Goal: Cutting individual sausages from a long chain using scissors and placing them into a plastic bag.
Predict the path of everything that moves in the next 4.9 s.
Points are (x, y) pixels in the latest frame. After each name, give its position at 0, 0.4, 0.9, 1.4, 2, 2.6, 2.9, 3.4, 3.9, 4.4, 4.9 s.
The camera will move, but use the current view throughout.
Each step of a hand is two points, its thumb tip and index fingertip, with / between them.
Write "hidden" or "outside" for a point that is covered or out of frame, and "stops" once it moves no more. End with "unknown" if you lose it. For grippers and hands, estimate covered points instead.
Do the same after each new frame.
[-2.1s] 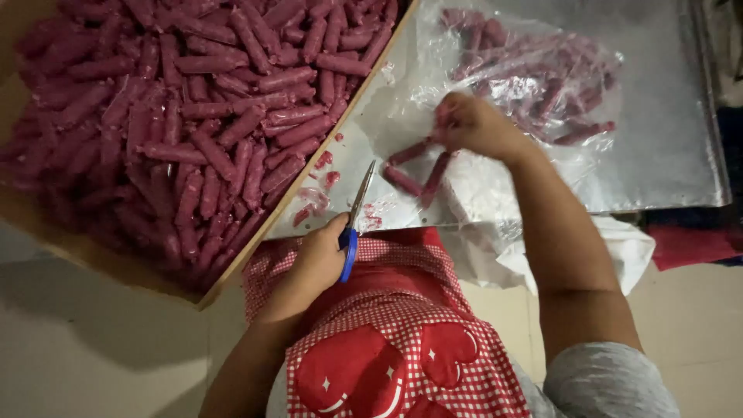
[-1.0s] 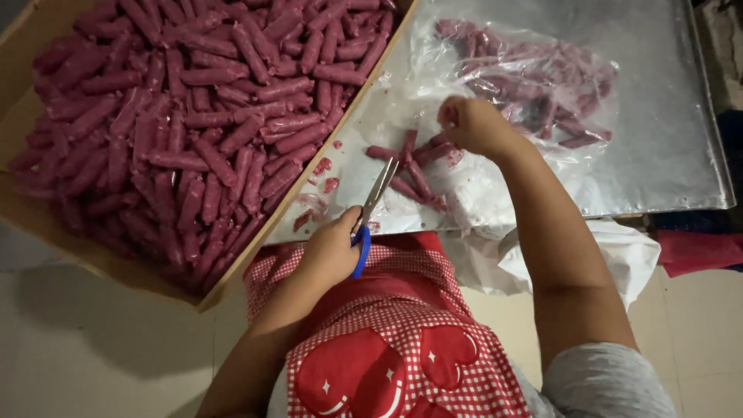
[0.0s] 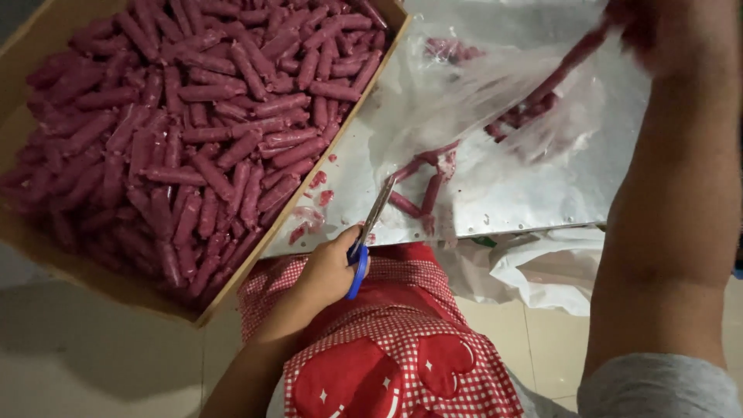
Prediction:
blue-handled scissors: (365, 240) (350, 245) (285, 255) (284, 235) (250, 217) (286, 191) (281, 188) (227, 221) (221, 226) (344, 253) (372, 223)
chain of red sausages: (569, 64) (487, 112) (382, 173) (356, 175) (331, 152) (323, 143) (319, 138) (390, 182) (375, 188) (410, 168) (422, 181)
left hand: (368, 259)/(361, 226) (363, 263)/(358, 235) (308, 281)/(309, 242) (305, 260)/(305, 220) (271, 243)/(266, 207) (273, 220)/(273, 174) (269, 214)/(273, 182) (247, 239)/(245, 218) (248, 241)/(230, 213) (358, 277)/(359, 239) (383, 245)/(385, 204)

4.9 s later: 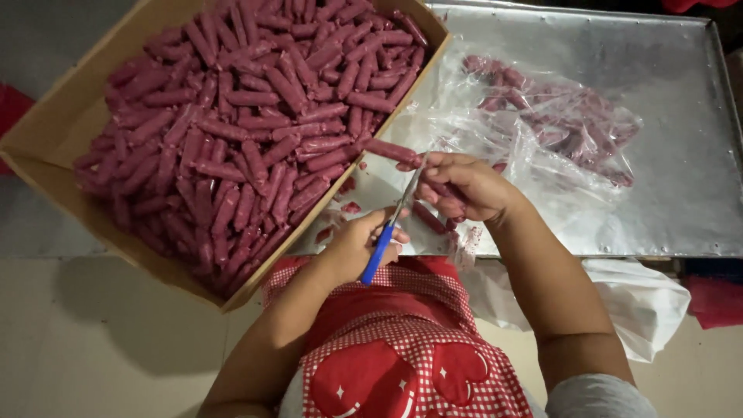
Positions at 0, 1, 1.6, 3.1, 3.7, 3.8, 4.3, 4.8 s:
blue-handled scissors: (389, 228) (325, 220) (299, 193) (316, 226) (277, 199) (283, 207) (309, 207) (277, 202)
chain of red sausages: (439, 188) (388, 170) (409, 162) (377, 170) (383, 171) (378, 165) (365, 176) (376, 170)
left hand: (398, 250)/(403, 209) (341, 247)/(345, 207) (323, 218)/(322, 186) (333, 257)/(338, 217) (305, 225)/(300, 189) (308, 234)/(306, 198) (328, 234)/(324, 193) (303, 226)/(298, 190)
right hand: (431, 172)/(413, 166) (359, 142)/(354, 145) (392, 144)/(395, 150) (358, 154)/(348, 152) (358, 158)/(359, 164) (354, 145)/(351, 148) (324, 179)/(328, 174) (361, 166)/(350, 167)

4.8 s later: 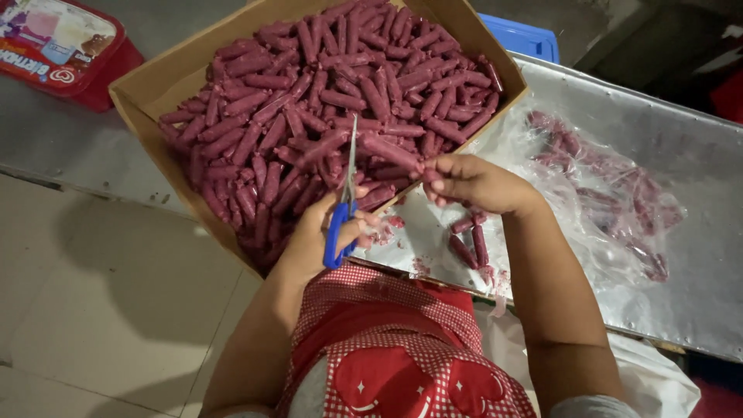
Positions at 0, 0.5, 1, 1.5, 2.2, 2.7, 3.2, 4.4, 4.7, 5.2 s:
blue-handled scissors: (347, 197) (368, 225) (379, 217) (364, 224) (348, 200) (379, 221) (360, 218) (380, 234) (385, 230) (376, 214)
chain of red sausages: (453, 192) (459, 187) (452, 196) (444, 186) (437, 202) (434, 202) (434, 196) (429, 175) (427, 170) (417, 158)
left hand: (367, 226)/(367, 192) (380, 255)/(389, 222) (388, 244)/(394, 203) (374, 255)/(383, 220) (364, 228)/(367, 195) (387, 250)/(395, 211) (370, 249)/(377, 213) (384, 263)/(391, 226) (394, 260)/(400, 223) (389, 242)/(389, 205)
right hand: (430, 184)/(419, 183) (441, 159)/(427, 153) (418, 185)/(404, 175) (427, 156)/(412, 148) (421, 191)/(407, 177) (416, 182)/(406, 175) (423, 187)/(413, 176) (427, 179)/(415, 162) (421, 179)/(410, 147) (410, 168)/(393, 127)

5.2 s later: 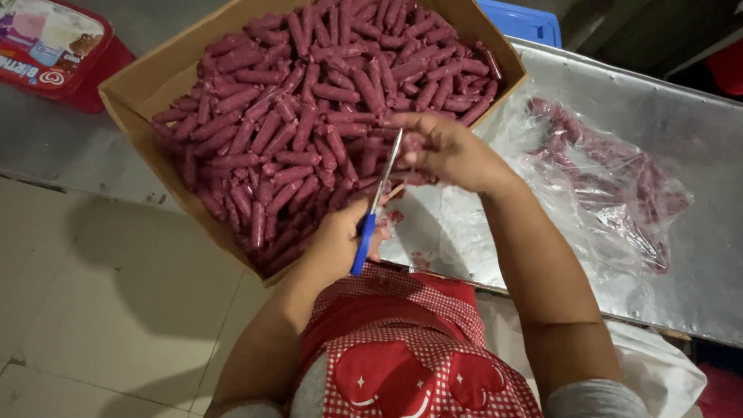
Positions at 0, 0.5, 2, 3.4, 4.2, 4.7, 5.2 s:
blue-handled scissors: (373, 209) (395, 221) (350, 277) (424, 274) (403, 271) (370, 271) (392, 272)
chain of red sausages: (412, 151) (423, 127) hidden hidden hidden hidden hidden
second chain of red sausages: hidden (583, 166) (433, 192) (443, 199) (436, 200) (436, 200) (458, 198)
left hand: (387, 237)/(386, 199) (390, 245)/(385, 224) (357, 302)/(355, 277) (426, 290)/(438, 282) (409, 287)/(416, 276) (377, 294)/(386, 271) (396, 295)/(399, 265)
right hand: (405, 162)/(387, 119) (417, 137)/(419, 107) (415, 216)/(410, 205) (462, 239)/(463, 240) (475, 239)/(474, 232) (455, 222)/(443, 211) (448, 208)/(446, 193)

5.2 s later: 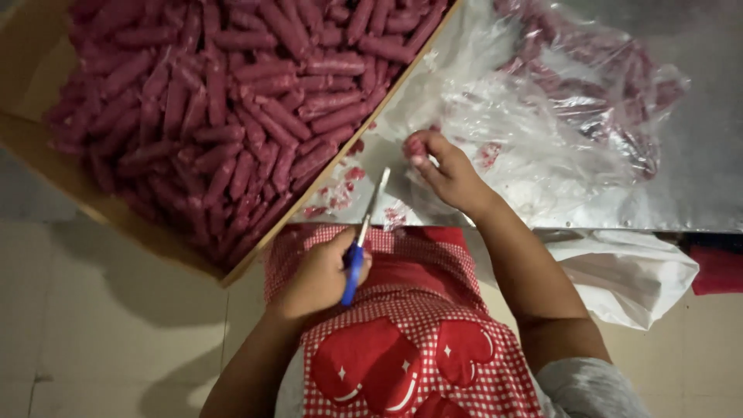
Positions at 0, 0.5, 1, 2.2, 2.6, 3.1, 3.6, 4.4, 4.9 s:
blue-handled scissors: (360, 242) (393, 203) (398, 197) (413, 179) (404, 170) (302, 140) (295, 195) (307, 175) (334, 214)
second chain of red sausages: (418, 145) (441, 146) (435, 145) (465, 89) (443, 91) (383, 108) (396, 137) (390, 129) (378, 119)
left hand: (368, 266)/(368, 232) (393, 220)/(385, 176) (387, 223)/(388, 182) (399, 195)/(406, 161) (413, 199)/(418, 153) (331, 181)/(331, 138) (318, 227)/(321, 185) (332, 203)/(328, 163) (350, 248)/(357, 206)
right hand: (408, 160)/(403, 143) (438, 156)/(432, 133) (427, 158)/(426, 137) (455, 89)/(462, 75) (447, 116)/(465, 76) (388, 149)/(393, 126) (388, 139)/(382, 140) (394, 150)/(384, 142) (375, 131)/(363, 125)

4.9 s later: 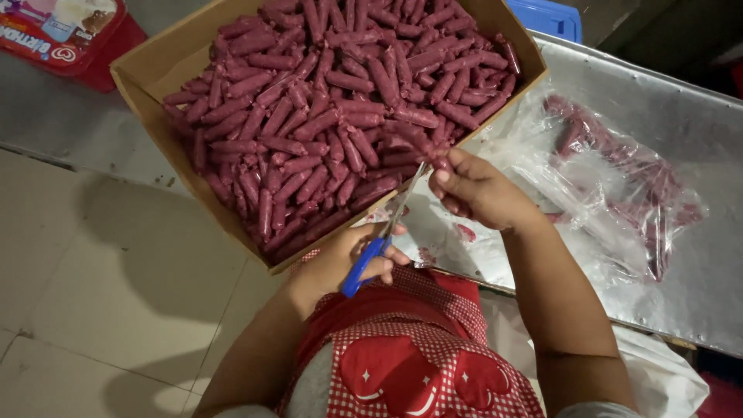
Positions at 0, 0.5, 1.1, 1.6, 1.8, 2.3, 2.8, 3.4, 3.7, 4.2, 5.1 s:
blue-handled scissors: (384, 235) (367, 198) (382, 226) (348, 188) (366, 220) (390, 223) (383, 208) (373, 226) (382, 213) (355, 204) (328, 184)
second chain of red sausages: (441, 165) (452, 166) (428, 168) (447, 167) (451, 161) (440, 163) (434, 170) (438, 142) (427, 161) (447, 170) (441, 185)
left hand: (391, 267)/(404, 232) (385, 227)/(388, 199) (390, 257)/(400, 219) (368, 217)/(371, 185) (380, 249)/(390, 217) (397, 256)/(407, 218) (395, 239)/(399, 201) (382, 257)/(394, 222) (393, 240)/(400, 203) (370, 234)/(377, 200) (348, 216)/(352, 180)
right hand: (439, 173)/(428, 167) (456, 187)/(452, 176) (410, 177)/(421, 175) (443, 174)/(442, 181) (446, 161)/(442, 160) (438, 166)/(434, 164) (421, 187)/(424, 181) (435, 151)/(423, 147) (417, 172)/(407, 172) (432, 156)/(428, 157) (425, 176)/(422, 176)

